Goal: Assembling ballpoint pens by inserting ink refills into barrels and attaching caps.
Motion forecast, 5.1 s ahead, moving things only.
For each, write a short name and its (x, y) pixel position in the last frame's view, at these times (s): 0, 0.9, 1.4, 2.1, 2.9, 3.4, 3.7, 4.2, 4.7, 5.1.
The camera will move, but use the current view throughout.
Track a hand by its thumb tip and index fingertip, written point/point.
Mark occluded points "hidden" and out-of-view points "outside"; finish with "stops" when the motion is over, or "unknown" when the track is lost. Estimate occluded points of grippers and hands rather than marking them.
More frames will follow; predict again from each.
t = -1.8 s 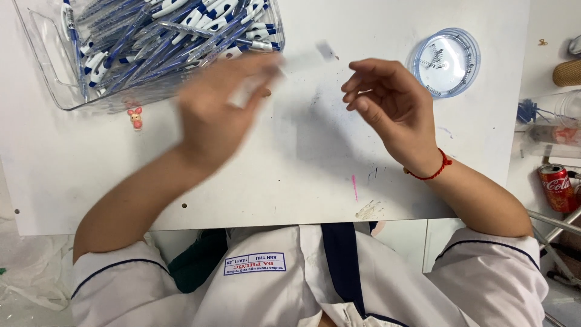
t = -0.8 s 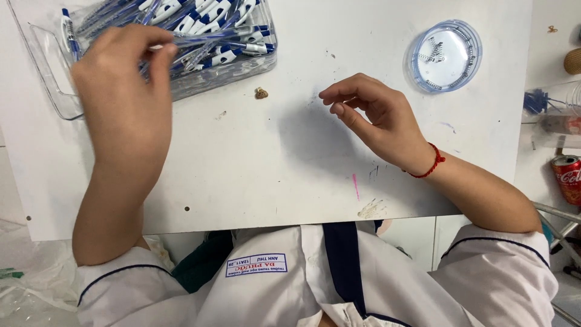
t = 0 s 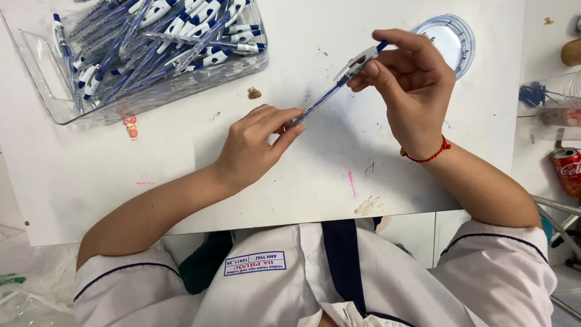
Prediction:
clear pen barrel with white clip: (338, 86) (335, 94) (328, 92) (326, 86) (291, 117) (261, 75) (272, 95) (307, 123) stops
dark blue pen plunger: hidden hidden (446, 14) (369, 104) stops
thin blue ink refill: hidden hidden hidden hidden hidden (354, 77) (354, 91) (343, 83) (333, 84) (351, 79)
left hand: (302, 129)/(300, 115) (300, 129)/(298, 119) (295, 122)/(293, 112) (297, 117)/(295, 105) (288, 128)/(285, 116) (201, 62)/(209, 57) (237, 67)/(244, 65) (293, 104)/(295, 85) (296, 101)/(295, 99) (292, 97)/(292, 96)
right hand: (368, 63)/(376, 39) (379, 54)/(383, 67) outside/(488, 10) (375, 59)/(370, 51) (327, 104)/(312, 107) (378, 60)/(369, 69) (387, 65)/(375, 77) (380, 60)/(366, 68) (370, 62)/(357, 66) (387, 60)/(375, 63)

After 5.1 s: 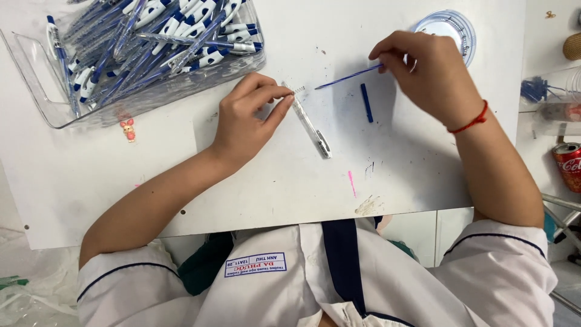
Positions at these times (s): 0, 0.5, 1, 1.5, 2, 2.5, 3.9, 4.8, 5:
clear pen barrel with white clip: hidden hidden hidden (198, 30) (303, 112) (323, 72) (311, 60) (316, 67) (312, 62)
dark blue pen plunger: hidden hidden hidden hidden hidden hidden (414, 65) (370, 109) (370, 109)
thin blue ink refill: hidden hidden hidden hidden hidden hidden (352, 32) (392, 27) (389, 37)
left hand: (290, 96)/(290, 95) (310, 116)/(306, 114) (291, 100)/(290, 96) (176, 49)/(180, 50) (266, 148)/(263, 138) (283, 100)/(282, 91) (262, 84)/(269, 99) stops
right hand: (386, 56)/(374, 60) (316, 119)/(313, 112) (442, 40)/(424, 29) (412, 38)/(396, 32) (366, 66)/(346, 42) (373, 46)/(371, 42) (436, 46)/(425, 46) (435, 7)/(441, 6) (436, 33)/(425, 39)

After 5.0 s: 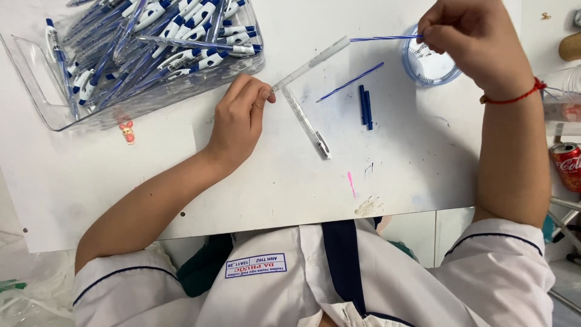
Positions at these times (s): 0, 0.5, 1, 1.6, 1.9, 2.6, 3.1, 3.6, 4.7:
clear pen barrel with white clip: (310, 64) (304, 55) (306, 112) (286, 96) (291, 109) (276, 164) stops
clear pen barrel with white clip: hidden hidden hidden hidden hidden hidden hidden (276, 127) (290, 103)
thin blue ink refill: (386, 38) (359, 83) (354, 85) stops
left hand: (262, 89)/(270, 100) (255, 86)/(263, 91) (287, 117)/(292, 108) (273, 106)/(273, 106) (273, 90)/(275, 93) (195, 27)/(181, 46) (182, 55)/(179, 46) (279, 131)/(274, 126) (296, 110)/(292, 99)
right hand: (433, 34)/(422, 40) (394, 69)/(398, 74) (334, 72)/(314, 106) (394, 23)/(382, 60) (424, 16)/(429, 45) (424, 21)/(443, 55) (416, 26)/(433, 61) (359, 88)/(352, 78) (332, 88)/(332, 79)

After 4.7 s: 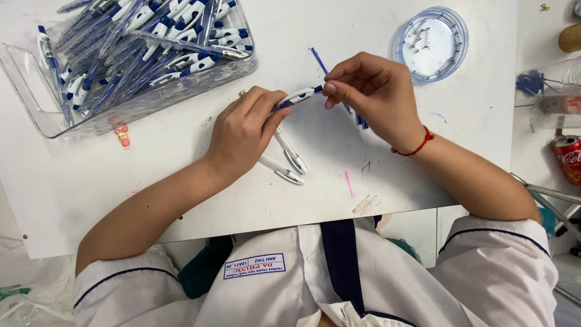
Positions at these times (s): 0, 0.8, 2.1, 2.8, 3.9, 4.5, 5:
dark blue pen plunger: (319, 89) (318, 95) (325, 94) (324, 94) (329, 94) (329, 87) (331, 88)
left hand: (289, 110)/(285, 99) (287, 116)/(295, 111) (292, 116)/(286, 101) (288, 112)/(283, 102) (288, 114)/(288, 108) (289, 108)/(277, 99) (287, 105)/(274, 102)
right hand: (324, 87)/(324, 79) (325, 95)/(323, 93) (333, 84)/(338, 91) (332, 93)/(339, 92) (346, 88)/(350, 93) (344, 82)/(340, 82) (344, 85)/(340, 88)

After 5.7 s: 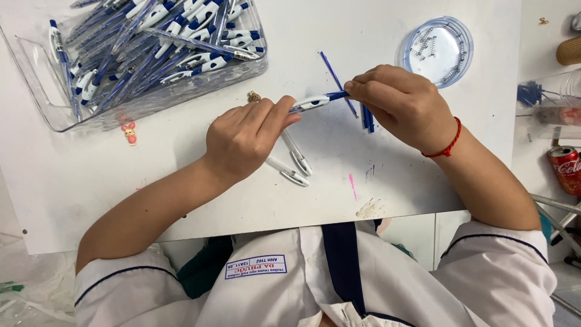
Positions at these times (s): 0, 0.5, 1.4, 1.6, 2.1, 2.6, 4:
clear pen barrel with white clip: (292, 109) (288, 106) (277, 110) (274, 119) (259, 66) (281, 84) (314, 210)
dark blue pen plunger: (340, 94) (342, 88) (357, 103) (360, 107) stops
thin blue ink refill: hidden hidden hidden hidden (375, 62) (342, 110) (355, 97)
left hand: (301, 113)/(286, 104) (294, 111)/(284, 96) (299, 110)/(309, 104) (306, 123)/(310, 116) (235, 51)/(258, 52) (271, 91)/(283, 70) (304, 117)/(310, 116)
right hand: (356, 92)/(351, 90) (364, 79)/(368, 84) (332, 89)/(304, 114) (321, 101)/(300, 123) (401, 29)/(393, 52) (370, 73)/(361, 93) (355, 73)/(351, 69)

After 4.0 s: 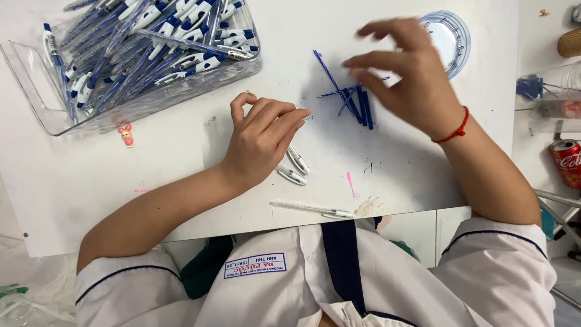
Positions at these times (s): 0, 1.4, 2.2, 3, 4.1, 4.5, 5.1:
clear pen barrel with white clip: (293, 153) (293, 153) (293, 153) (299, 143) (295, 139) stops
clear pen barrel with white clip: (284, 172) (284, 172) (284, 172) (292, 154) stops
clear pen barrel with white clip: (311, 210) (322, 210) (266, 126) (280, 117) (282, 132) stops
dark blue pen plunger: (362, 106) (362, 106) (362, 106) (359, 113) (348, 119) stops
thin blue ink refill: (352, 88) (352, 88) (352, 88) (352, 88) (321, 115) stops
thin blue ink refill: (350, 95) (381, 113) (385, 102) (393, 69) (375, 108) hidden hidden
left hand: (300, 117)/(306, 115) (320, 195)/(311, 204) (251, 168)/(263, 135) (272, 139)/(295, 131) (276, 84)/(285, 93) (268, 108)/(267, 119) (185, 61)/(181, 52)
right hand: (350, 71)/(346, 67) (382, 85)/(384, 87) (397, 88)/(398, 93) (368, 108)/(360, 98) (397, 102)/(377, 97) (342, 106)/(335, 94) (359, 91)/(374, 99)

